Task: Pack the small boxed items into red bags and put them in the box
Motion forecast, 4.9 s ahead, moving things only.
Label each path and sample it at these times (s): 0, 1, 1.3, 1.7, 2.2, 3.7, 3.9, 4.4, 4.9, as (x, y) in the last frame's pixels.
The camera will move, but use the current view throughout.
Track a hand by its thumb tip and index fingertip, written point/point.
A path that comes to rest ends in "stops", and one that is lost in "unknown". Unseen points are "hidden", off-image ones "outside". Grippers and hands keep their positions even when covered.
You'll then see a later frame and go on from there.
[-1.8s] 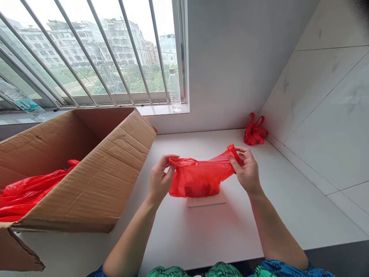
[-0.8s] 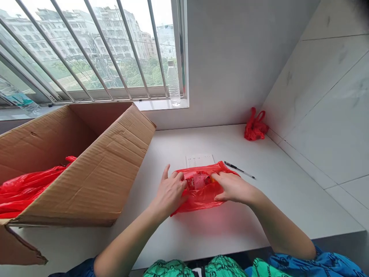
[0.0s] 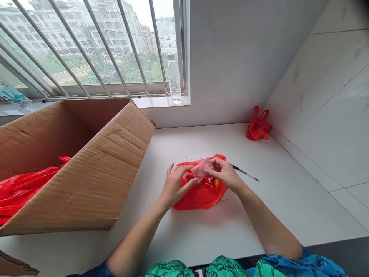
small pink packet: (202, 169) (197, 175) (197, 175) (196, 182) (199, 179) (206, 174) (205, 175) (198, 172) (195, 181)
left hand: (196, 179)/(196, 170) (183, 175)/(186, 178) (187, 175)/(187, 177) (191, 179)/(189, 183) (194, 182)/(191, 187) (193, 184)/(193, 173) (195, 185)/(194, 173) (188, 176)/(186, 183) (185, 179)/(182, 185)
right hand: (205, 171)/(205, 167) (203, 172)/(200, 167) (203, 173)/(200, 168) (198, 177)/(196, 181) (205, 170)/(207, 178) (214, 164)/(213, 171) (212, 165)/(212, 172) (213, 166)/(207, 170) (221, 179)/(217, 179)

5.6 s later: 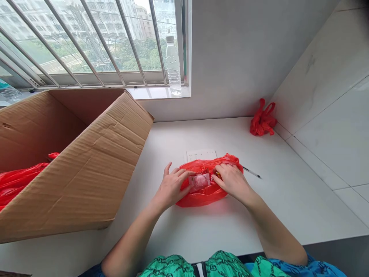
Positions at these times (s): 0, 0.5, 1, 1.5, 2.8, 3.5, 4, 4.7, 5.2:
red plastic bag: (204, 189) (201, 190) (200, 188) (202, 184) (217, 180) (197, 177) (195, 180) (184, 173) (188, 176)
small pink packet: (199, 182) (198, 182) (192, 177) (199, 180) hidden hidden hidden hidden hidden
left hand: (191, 184)/(196, 176) (188, 181)/(191, 181) (182, 177)/(182, 178) (178, 174)/(178, 174) (218, 148)/(220, 131) (191, 141)/(197, 136) (192, 141)/(198, 143) (173, 140)/(167, 128) (190, 172)/(187, 156)
right hand: (217, 173)/(217, 177) (215, 179)/(209, 174) (211, 176)/(212, 174) (231, 159)/(232, 154) (205, 144)/(200, 138) (205, 156)/(202, 153) (208, 156)/(214, 162) (227, 161)/(217, 162) (192, 175)/(186, 156)

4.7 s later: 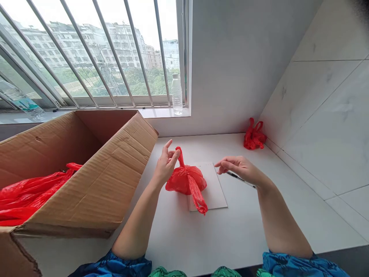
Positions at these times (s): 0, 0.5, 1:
left hand: (178, 151)/(172, 142) (192, 182)/(189, 168) (191, 183)/(188, 169)
right hand: (222, 168)/(215, 170) (193, 186)/(188, 168) (191, 186)/(188, 171)

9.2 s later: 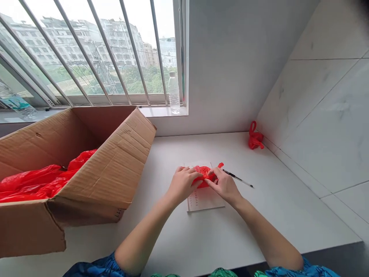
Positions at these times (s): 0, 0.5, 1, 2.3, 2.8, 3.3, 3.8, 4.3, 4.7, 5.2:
red plastic bag: (203, 175) (195, 172) (199, 173) (205, 175) (204, 177) (204, 175) (200, 170) (201, 173) (204, 173) (201, 167)
left hand: (200, 178)/(202, 178) (171, 166)/(173, 167) (185, 175)/(186, 177) (196, 183)/(187, 185) (170, 196)/(170, 180) (168, 172)/(164, 163) (171, 145)/(167, 139) (197, 162)/(194, 147) (199, 161)/(199, 149) (178, 147)/(185, 144)
right hand: (207, 178)/(210, 178) (220, 172)/(220, 171) (214, 176)/(216, 181) unknown

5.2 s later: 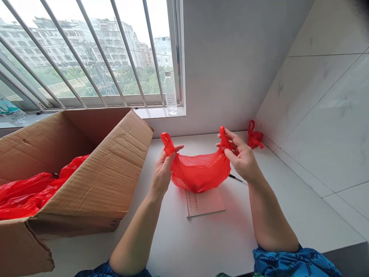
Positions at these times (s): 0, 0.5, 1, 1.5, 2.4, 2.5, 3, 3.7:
red plastic bag: (199, 172) (206, 181) (202, 182) (203, 184) (201, 186) (201, 186) (202, 192) (204, 197)
left hand: (175, 152)/(182, 148) (186, 176)/(192, 182) (198, 167)/(198, 175) (200, 172)/(200, 170) (173, 171)/(170, 163) (177, 173)/(174, 166) (198, 182)/(200, 169) (200, 189)/(202, 182)
right hand: (225, 149)/(221, 129) (224, 174)/(220, 141) (203, 156)/(191, 161) (201, 172)/(203, 165) (234, 197)/(231, 178) (225, 194)/(225, 169) (199, 185)/(199, 168) (203, 188)/(200, 179)

